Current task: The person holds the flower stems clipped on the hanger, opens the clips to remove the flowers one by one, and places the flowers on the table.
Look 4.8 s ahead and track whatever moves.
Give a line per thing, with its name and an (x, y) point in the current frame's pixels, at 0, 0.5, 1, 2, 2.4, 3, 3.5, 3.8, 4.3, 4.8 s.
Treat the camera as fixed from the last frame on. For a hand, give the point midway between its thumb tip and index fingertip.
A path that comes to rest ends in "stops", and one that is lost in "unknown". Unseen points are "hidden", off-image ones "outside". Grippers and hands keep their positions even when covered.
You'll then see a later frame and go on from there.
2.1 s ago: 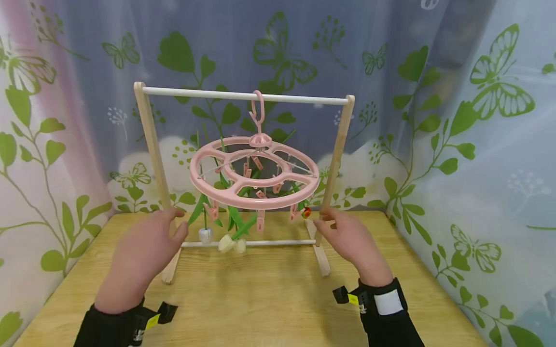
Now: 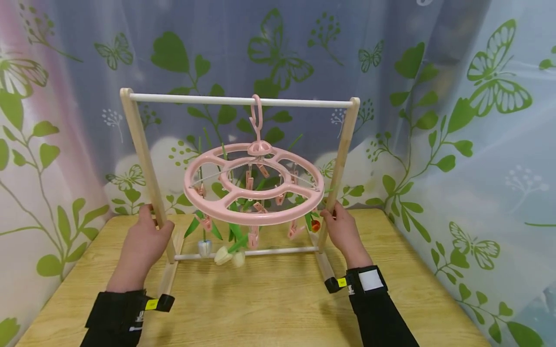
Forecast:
cream tulip with green stem: (246, 239) (246, 239) (246, 239) (246, 239) (246, 239) (246, 239) (246, 239) (246, 239) (246, 224) (246, 223)
left hand: (168, 211) (166, 214) (161, 210) (201, 220) (219, 227) (235, 229) (243, 225) (246, 223) (260, 216) (262, 213)
right hand: (321, 205) (321, 209) (337, 193) (339, 188) (338, 188) (329, 193) (308, 209) (298, 210) (294, 216) (291, 221)

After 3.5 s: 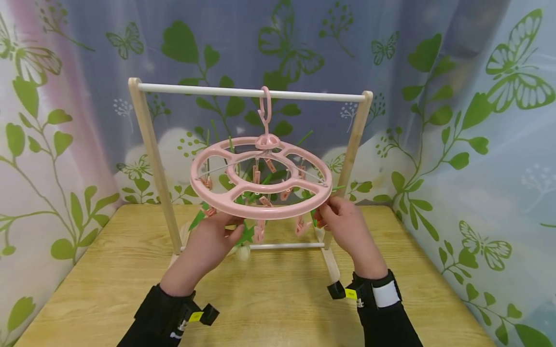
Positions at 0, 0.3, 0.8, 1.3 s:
cream tulip with green stem: (250, 230) (250, 230) (255, 217) (256, 216)
left hand: (248, 218) (252, 216) (266, 209) (268, 207)
right hand: (314, 203) (304, 204) (300, 210) (296, 215)

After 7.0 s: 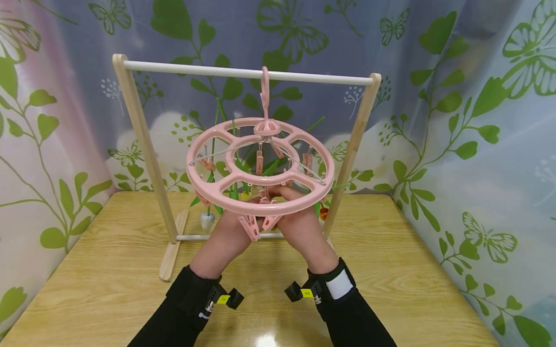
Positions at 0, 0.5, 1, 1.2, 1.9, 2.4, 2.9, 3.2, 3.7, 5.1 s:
cream tulip with green stem: (258, 200) (258, 200) (256, 203) (254, 205) (251, 215) (250, 220) (249, 231) (249, 238) (249, 247) (249, 276)
left hand: (263, 189) (263, 187) (267, 192) (270, 199) (265, 208) (261, 218) (260, 233) (260, 241) (259, 250) (254, 276)
right hand: (266, 196) (274, 190) (271, 193) (275, 189) (279, 187) (281, 185) (281, 185) stops

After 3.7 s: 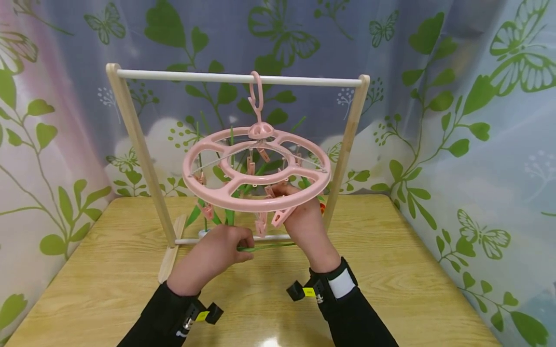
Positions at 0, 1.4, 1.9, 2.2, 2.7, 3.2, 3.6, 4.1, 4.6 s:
cream tulip with green stem: (245, 249) (247, 278) (247, 281) (247, 281) (247, 280) (246, 279) (241, 282) stops
left hand: (256, 251) (252, 278) (251, 281) (249, 282) (247, 279) (247, 279) (244, 279) (243, 275) (242, 231)

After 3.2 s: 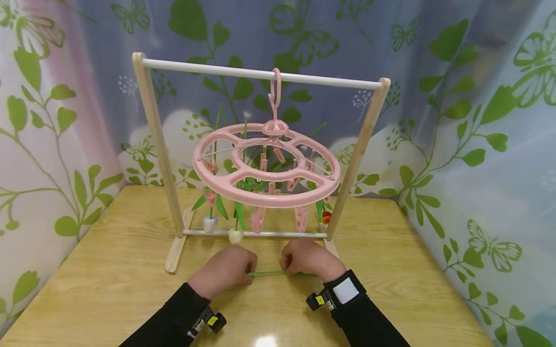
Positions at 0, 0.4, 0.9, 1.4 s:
left hand: (252, 273) (250, 273) (251, 269) (253, 226)
right hand: (288, 267) (285, 265) (278, 251) (259, 228)

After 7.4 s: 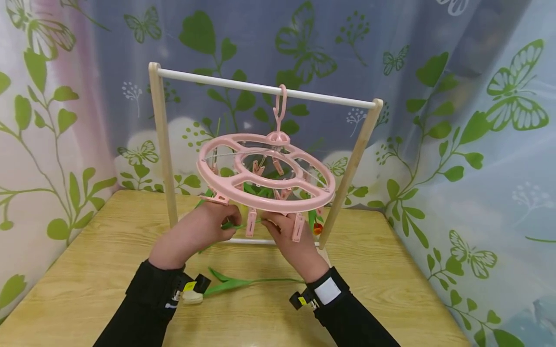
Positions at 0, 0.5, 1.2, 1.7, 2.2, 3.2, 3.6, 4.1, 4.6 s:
cream tulip with green stem: (229, 227) (238, 225) (238, 224) (238, 225) (239, 230) (243, 242) (246, 250) (246, 255) (246, 262)
left hand: (240, 226) (245, 226) (250, 222) (250, 224) (248, 231) (250, 244) (250, 247) (247, 251) (246, 258)
right hand: (262, 218) (271, 218) (275, 220) (277, 222) (278, 229) (276, 241) (278, 246) (278, 250) (277, 254)

